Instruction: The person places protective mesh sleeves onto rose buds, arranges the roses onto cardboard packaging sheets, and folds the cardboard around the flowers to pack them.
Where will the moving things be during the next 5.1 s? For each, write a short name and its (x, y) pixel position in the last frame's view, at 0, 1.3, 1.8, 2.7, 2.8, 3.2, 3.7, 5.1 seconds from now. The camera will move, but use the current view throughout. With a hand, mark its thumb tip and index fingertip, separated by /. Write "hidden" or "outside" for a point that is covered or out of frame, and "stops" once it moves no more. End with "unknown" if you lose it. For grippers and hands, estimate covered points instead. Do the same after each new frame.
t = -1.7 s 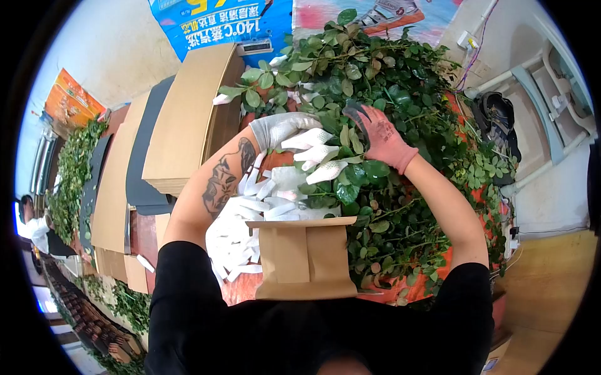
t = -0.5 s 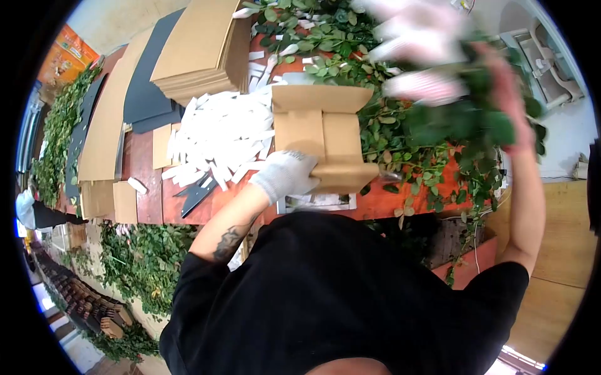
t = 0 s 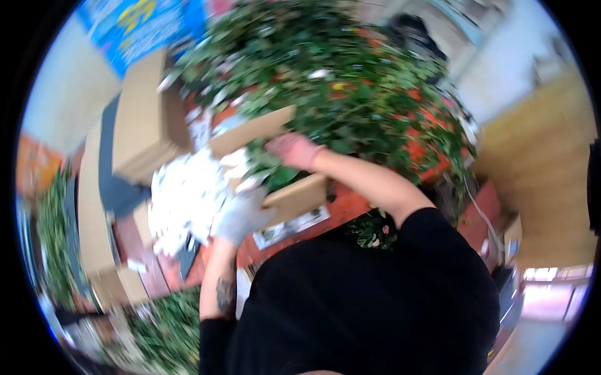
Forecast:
left hand: (275, 208)/(263, 198) (275, 203)/(265, 191) (274, 205)/(266, 190) (245, 176)/(239, 153) (245, 175)/(239, 153) (248, 181)/(239, 154) (244, 175)/(232, 154) (244, 177)/(231, 155)
right hand: (280, 154)/(270, 145) (292, 163)/(271, 143) (280, 154)/(273, 147) (311, 149)/(299, 129) (318, 150)/(305, 130) (303, 153)/(289, 134) (308, 131)/(286, 110) (284, 181)/(266, 163)

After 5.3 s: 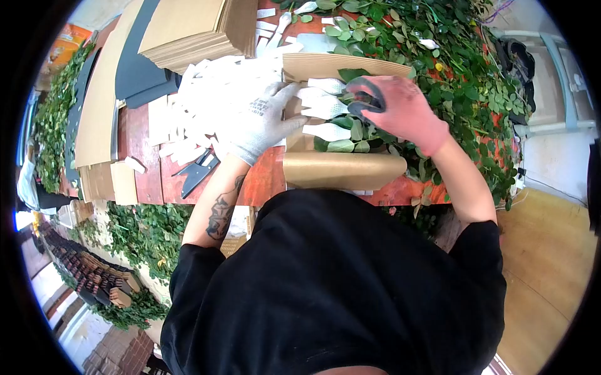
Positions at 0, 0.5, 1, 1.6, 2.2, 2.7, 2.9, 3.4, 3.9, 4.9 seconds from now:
left hand: (302, 120)/(296, 86) (301, 113)/(296, 105) (335, 140)/(331, 127) (335, 145)/(327, 124) (327, 147)/(328, 120) (337, 144)/(332, 124) (351, 148)/(341, 131) (347, 108)/(341, 96) (347, 115)/(338, 97) (342, 135)/(350, 121)
right hand: (357, 113)/(353, 90) (344, 131)/(337, 112) (322, 123)/(325, 116) (433, 137)/(430, 123) (424, 149)/(423, 142) (409, 140)/(410, 133) (413, 133)/(412, 119) (430, 109)/(430, 87) (389, 143)/(384, 125) (521, 153)/(536, 143)

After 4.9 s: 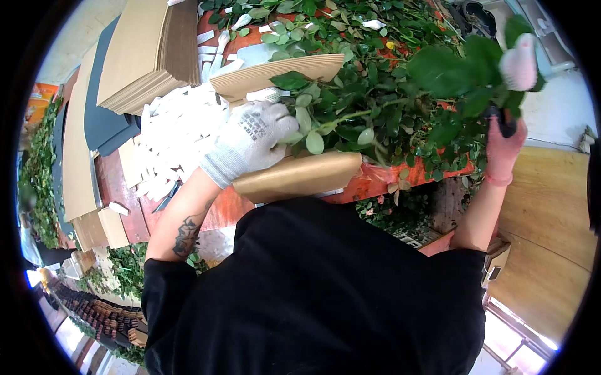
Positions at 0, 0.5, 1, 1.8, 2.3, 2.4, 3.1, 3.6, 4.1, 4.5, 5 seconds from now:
single pink rose: (507, 75) (306, 137) (278, 152) (271, 152) (266, 155) hidden hidden hidden hidden hidden (273, 155)
white mesh sleeve: (519, 63) (285, 140) (272, 153) (267, 155) hidden hidden hidden hidden hidden hidden hidden
left hand: (283, 143)/(288, 127) (272, 137)/(280, 121) (257, 156)/(257, 144) (254, 161)/(250, 158) (233, 171)/(232, 146) (271, 182)/(269, 157) (277, 183)/(272, 159) (275, 182)/(271, 161) (276, 183)/(272, 163) (273, 179)/(270, 159) (249, 148)/(246, 145)
right hand: (491, 113)/(505, 97) (392, 134)/(370, 114) (362, 141)/(346, 135) (294, 152)/(286, 143) (295, 152)/(286, 144) (292, 149)/(283, 141) (298, 142)/(290, 123) (286, 138)/(280, 122) (289, 142)/(278, 124) (291, 142)/(269, 127) (295, 141)/(277, 123)

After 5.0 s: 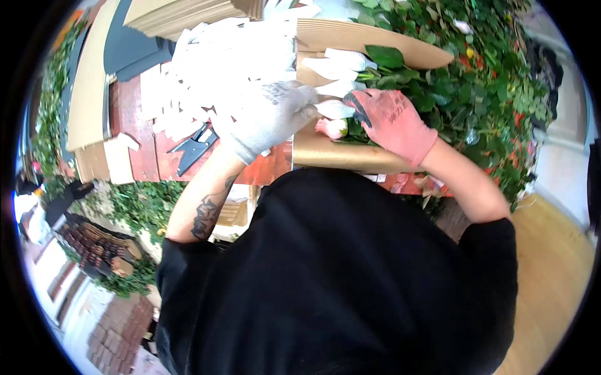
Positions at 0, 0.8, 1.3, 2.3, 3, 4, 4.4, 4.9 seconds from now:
white mesh sleeve: (340, 89) (337, 89) (327, 92) hidden hidden hidden hidden hidden
white mesh sleeve: (331, 68) (331, 68) (331, 68) (328, 69) (339, 76) (283, 78) hidden hidden
left hand: (314, 114)/(310, 109) (346, 166)/(340, 121) (342, 154)/(341, 129) (336, 119)/(339, 102) (332, 122)/(327, 109) (265, 83)/(265, 66) (351, 124)/(343, 92) (350, 128)/(338, 98)
right hand: (365, 121)/(354, 95) (363, 113)/(361, 89) (361, 108)/(350, 86) (371, 92)/(366, 81) (374, 84)/(373, 75) (374, 82)/(369, 74) (392, 88)/(392, 68) (372, 70)/(371, 69)

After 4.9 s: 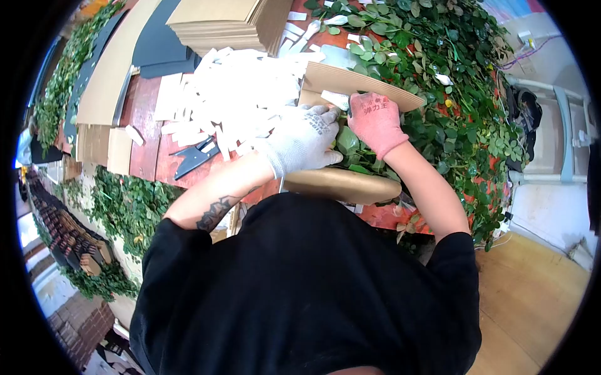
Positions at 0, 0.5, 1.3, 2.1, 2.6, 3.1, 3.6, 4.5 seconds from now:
white mesh sleeve: (336, 99) (322, 98) (325, 99) hidden hidden hidden hidden hidden
left hand: (336, 154)/(330, 129) (336, 153)/(328, 129) (310, 101)/(306, 98) (315, 119)/(328, 103) (329, 151)/(333, 124) (322, 117)/(335, 104) (311, 106)/(330, 98) (313, 113)/(331, 95)
right hand: (359, 110)/(358, 109) (345, 114)/(346, 101) (365, 98)/(369, 107) (358, 105)/(357, 99) (354, 110)/(355, 106) (357, 111)/(357, 105) (350, 109)/(349, 99) (349, 119)/(350, 109)

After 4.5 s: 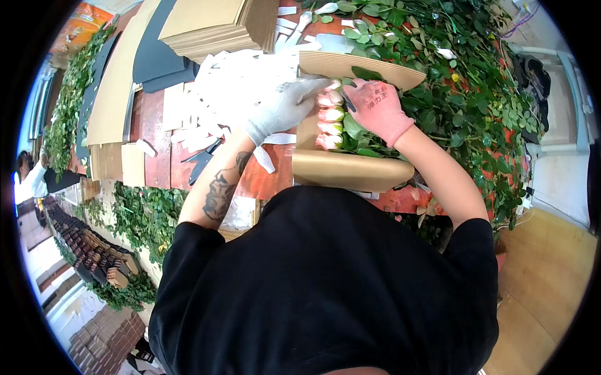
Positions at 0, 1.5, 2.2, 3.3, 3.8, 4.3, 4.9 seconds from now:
left hand: (313, 101)/(328, 82) (302, 135)/(304, 120) (307, 134)/(309, 99) (320, 157)/(319, 148) (320, 151)/(323, 139) (323, 143)/(325, 125) (323, 145)/(327, 128)
right hand: (352, 103)/(351, 93) (352, 150)/(352, 137) (351, 147)/(345, 133) (350, 137)/(347, 123) (349, 124)/(350, 110) (351, 122)/(346, 104) (352, 109)/(348, 97)

